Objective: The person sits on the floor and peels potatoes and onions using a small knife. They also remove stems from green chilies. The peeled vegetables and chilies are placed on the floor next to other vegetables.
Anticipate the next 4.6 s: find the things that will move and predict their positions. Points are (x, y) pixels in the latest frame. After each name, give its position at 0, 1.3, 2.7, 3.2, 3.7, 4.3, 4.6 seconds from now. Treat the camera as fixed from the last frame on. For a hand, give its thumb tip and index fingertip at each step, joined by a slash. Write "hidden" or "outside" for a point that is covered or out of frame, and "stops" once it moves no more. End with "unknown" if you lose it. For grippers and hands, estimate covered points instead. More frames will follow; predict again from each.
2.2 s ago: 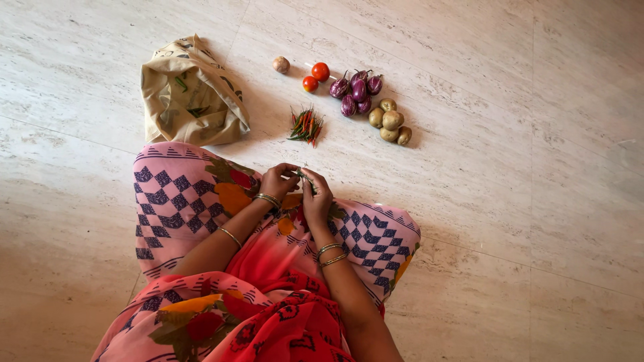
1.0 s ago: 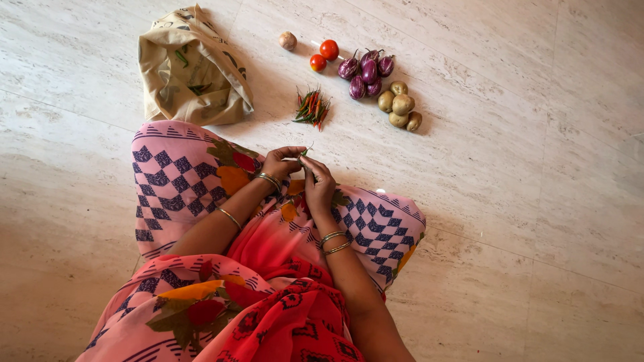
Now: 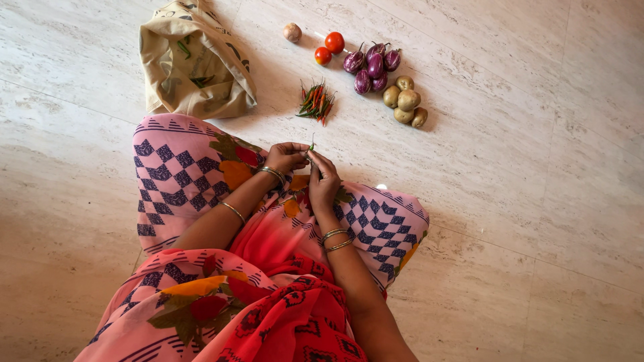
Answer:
small dark folded cloth: (315, 167) (305, 172) (301, 169) (304, 171) (301, 171) (302, 167) (307, 159)
green chili: (202, 80) (202, 80) (202, 80) hidden hidden hidden (270, 112)
left hand: (305, 154)/(307, 148) (302, 151)/(305, 147) (293, 85)/(292, 81) (211, 81)/(210, 81) (216, 89)/(215, 81) (211, 68)/(217, 70) (276, 115)/(274, 107)
right hand: (313, 162)/(310, 150) (307, 172)/(300, 157) (303, 171)/(298, 162) (304, 171)/(300, 162) (302, 171)/(299, 162) (302, 169)/(299, 159) (306, 160)/(303, 150)

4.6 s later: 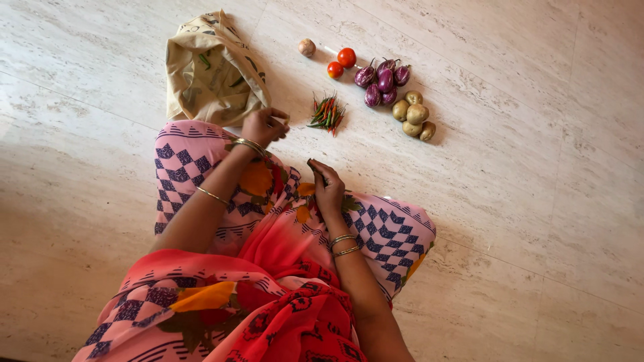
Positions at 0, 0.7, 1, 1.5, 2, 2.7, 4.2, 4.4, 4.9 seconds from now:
small dark folded cloth: (315, 169) (318, 177) (323, 175) (318, 177) (318, 172) (313, 177) (308, 182) stops
green chili: (281, 123) (315, 159) (318, 163) (313, 163) (313, 163) (309, 163) hidden hidden hidden
left hand: (286, 126)/(284, 118) (311, 167)/(314, 155) (309, 171)/(314, 162) (310, 169)/(313, 158) (309, 166)/(311, 160) (306, 160)/(308, 163) (267, 78)/(268, 83) (215, 86)/(211, 87) (219, 78)/(205, 60)
right hand: (314, 170)/(311, 160) (316, 174)/(313, 163) (322, 173)/(321, 159) (316, 174)/(313, 162) (319, 172)/(318, 159) (312, 176)/(308, 164) (310, 185)/(306, 176) stops

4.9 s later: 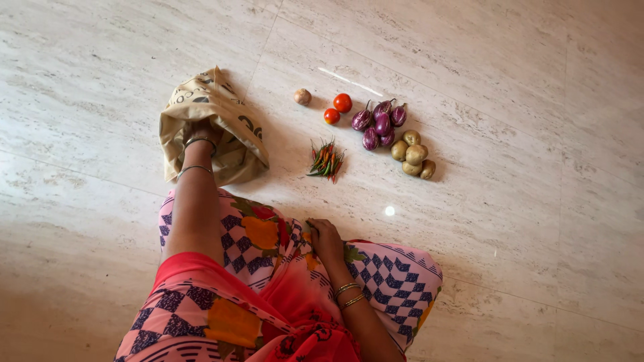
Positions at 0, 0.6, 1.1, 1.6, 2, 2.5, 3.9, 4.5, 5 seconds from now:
small dark folded cloth: (311, 227) (313, 225) (323, 217) (320, 219) (314, 219) (312, 222) (302, 223) hidden hidden
green chili: hidden hidden (300, 190) (314, 214) (311, 207) (308, 209) (302, 205) (306, 177) hidden
left hand: (220, 127)/(205, 111) (220, 137)/(215, 133) (296, 189)/(297, 180) (311, 210)/(313, 199) (309, 207)/(311, 194) (302, 201)/(307, 196) (303, 195)/(305, 192) (305, 178)/(305, 172) (317, 153)/(320, 148)
right hand: (312, 228)/(309, 220) (312, 225)/(309, 216) (323, 218)/(321, 207) (319, 215)/(316, 204) (315, 218)/(311, 207) (312, 220)/(306, 210) (306, 228)/(300, 219) stops

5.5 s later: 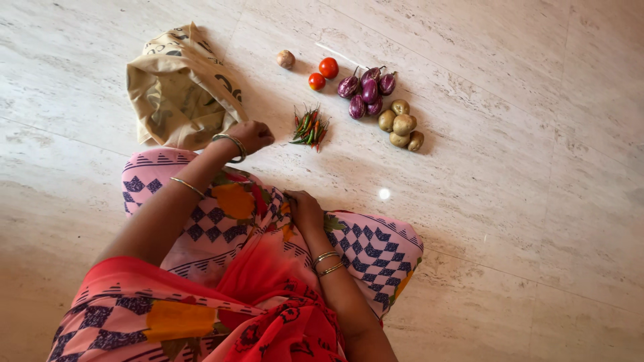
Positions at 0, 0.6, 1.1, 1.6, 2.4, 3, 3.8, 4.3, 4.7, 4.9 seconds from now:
small dark folded cloth: hidden hidden hidden (310, 179) (307, 186) (299, 190) (296, 194) (293, 193) (291, 191) (286, 197)
green chili: hidden hidden hidden (301, 168) (300, 176) (296, 171) (295, 172) (290, 176) (285, 173) (285, 166)
left hand: (272, 139)/(269, 138) (225, 117)/(220, 99) (203, 109)/(203, 111) (291, 173)/(298, 161) (292, 185)/(299, 171) (290, 179)/(296, 167) (292, 183)/(296, 169) (291, 172)/(288, 168) (288, 168)/(288, 162) (287, 163)/(285, 157)
right hand: (290, 198)/(285, 192) (291, 198)/(287, 193) (291, 196)/(288, 189) (311, 183)/(310, 170) (307, 184)/(306, 170) (297, 189)/(293, 175) (295, 193)/(291, 177) (292, 193)/(288, 182) (288, 197)/(284, 183) (286, 200)/(280, 190)

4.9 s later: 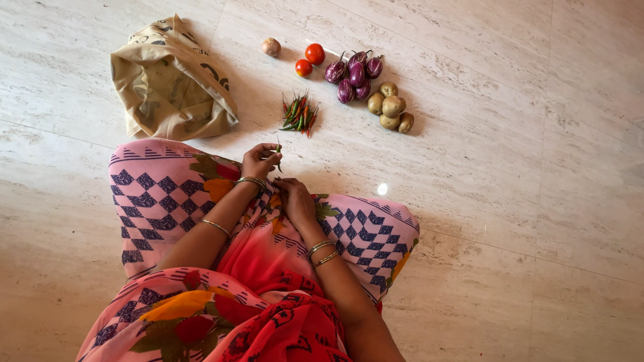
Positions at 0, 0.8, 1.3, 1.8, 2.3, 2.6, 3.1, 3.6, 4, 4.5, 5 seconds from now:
small dark folded cloth: (281, 188) hidden hidden hidden hidden hidden hidden (295, 178) (306, 168) (299, 178) (304, 176)
green chili: (279, 158) (304, 109) hidden hidden hidden hidden hidden hidden hidden hidden hidden
small pale onion: hidden hidden hidden hidden hidden (208, 120) (218, 120) (228, 119) (277, 156) (284, 169) (285, 170)
left hand: (280, 155)/(279, 149) (302, 117)/(303, 112) (237, 101)/(233, 96) (152, 89)/(153, 72) (154, 87)/(151, 54) (172, 87)/(171, 77) (219, 120)/(220, 109) (232, 129)/(228, 108) (284, 169)/(281, 146) (286, 179)/(285, 156) (288, 181)/(288, 158)
right hand: (281, 190)/(274, 181) (281, 192)/(276, 183) (281, 190)/(277, 183) (287, 190)/(283, 182) (284, 190)/(280, 182) (282, 190)/(278, 183) (283, 187)/(280, 179) (294, 177)/(294, 169) (306, 168)/(309, 157) (295, 174)/(291, 166) (300, 171)/(297, 163)

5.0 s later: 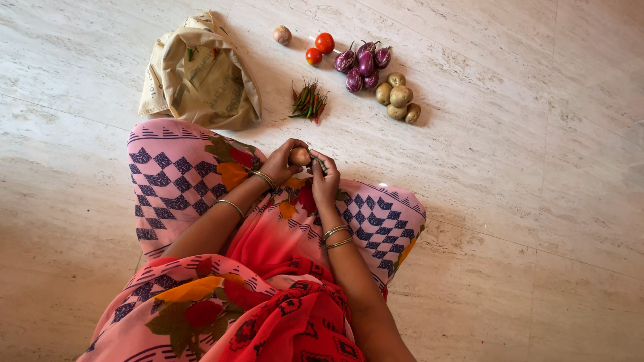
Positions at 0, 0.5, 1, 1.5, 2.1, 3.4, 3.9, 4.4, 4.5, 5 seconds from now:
small dark folded cloth: (318, 164) (299, 170) (305, 170) (314, 164) (316, 165) (302, 167) (313, 167) (315, 166) (315, 165) (306, 166)
right hand: (314, 159)/(312, 150) (297, 169)/(290, 158) (302, 166)/(297, 156) (310, 161)/(307, 151) (313, 163)/(310, 153) (302, 170)/(295, 156) (309, 163)/(306, 151) (312, 161)/(308, 153) (312, 162)/(308, 152) (308, 165)/(300, 156)

